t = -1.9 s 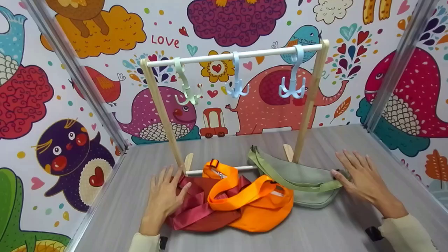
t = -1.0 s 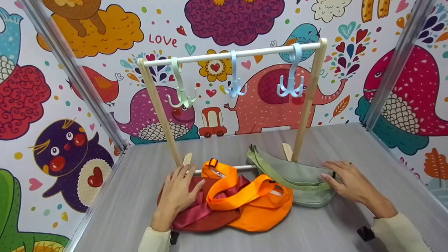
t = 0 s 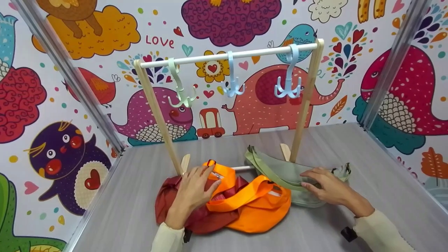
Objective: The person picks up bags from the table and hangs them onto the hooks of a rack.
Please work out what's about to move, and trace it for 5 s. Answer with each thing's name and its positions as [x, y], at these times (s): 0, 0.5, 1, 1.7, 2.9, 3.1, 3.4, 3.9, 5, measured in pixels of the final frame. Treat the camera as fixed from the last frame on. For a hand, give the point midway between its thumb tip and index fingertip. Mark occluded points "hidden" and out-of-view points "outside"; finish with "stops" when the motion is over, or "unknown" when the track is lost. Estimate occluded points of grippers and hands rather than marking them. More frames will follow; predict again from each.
sage green shoulder bag: [299, 183] [299, 183] [299, 183] [299, 183] [308, 189] stops
left hand: [218, 177] [223, 176] [234, 173] [254, 170] [277, 167] [280, 167] [283, 170] [281, 172] [269, 159]
right hand: [300, 183] [295, 186] [298, 194] [297, 187] [293, 176] [291, 179] [289, 181] [292, 181] [302, 167]

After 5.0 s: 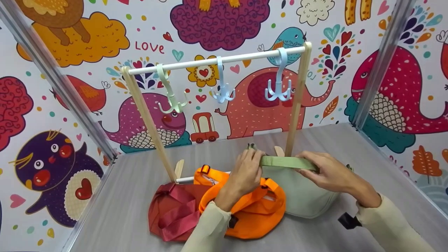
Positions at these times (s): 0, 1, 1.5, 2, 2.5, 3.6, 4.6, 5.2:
left hand: [262, 163] [254, 148] [254, 148] [281, 148] [278, 152] [260, 149] [250, 143] [258, 143]
right hand: [295, 171] [304, 156] [310, 141] [299, 142] [297, 142] [311, 125] [322, 130] [317, 127]

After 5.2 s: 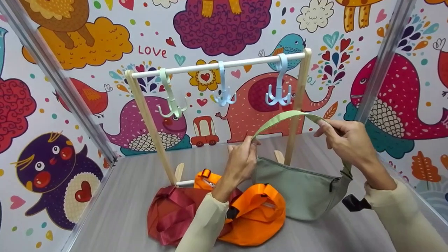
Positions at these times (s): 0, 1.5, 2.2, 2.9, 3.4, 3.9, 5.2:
sage green shoulder bag: [299, 191] [296, 186] [295, 185] stops
left hand: [258, 147] [262, 136] [267, 132] [267, 132] [266, 134] [266, 134] [262, 137]
right hand: [317, 132] [311, 115] [309, 112] [305, 113] [304, 115] [302, 117] [299, 124]

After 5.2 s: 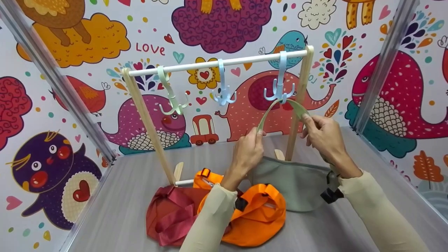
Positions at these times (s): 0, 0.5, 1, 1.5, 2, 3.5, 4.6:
left hand: [263, 137] [262, 138] [264, 136] [264, 135] [262, 134] [254, 142] [246, 154]
right hand: [300, 123] [300, 125] [300, 126] [301, 124] [302, 123] [310, 121] [292, 138]

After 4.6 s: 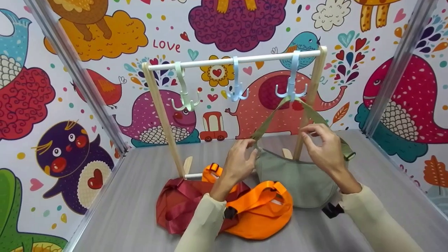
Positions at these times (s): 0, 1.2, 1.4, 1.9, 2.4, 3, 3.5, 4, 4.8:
left hand: [256, 149] [245, 169] [243, 173] [238, 176] [238, 181] [241, 185] [241, 177] [241, 180] [243, 201]
right hand: [302, 136] [268, 167] [259, 178] [244, 198] [235, 205] [237, 193] [241, 184] [253, 173] [255, 171]

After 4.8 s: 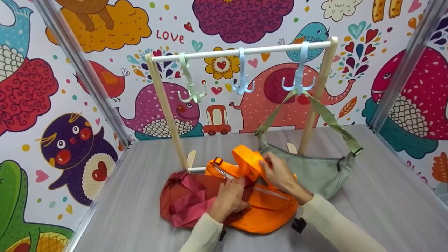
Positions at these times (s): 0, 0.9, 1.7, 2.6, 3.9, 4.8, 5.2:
dark red shoulder bag: [202, 201] [195, 201] [189, 201] [183, 201] stops
left hand: [246, 195] [237, 198] [229, 201] [227, 196] [256, 159] [242, 154] [237, 150]
right hand: [260, 165] [262, 150] [269, 135] [289, 106] [280, 143] [291, 149] [301, 148]

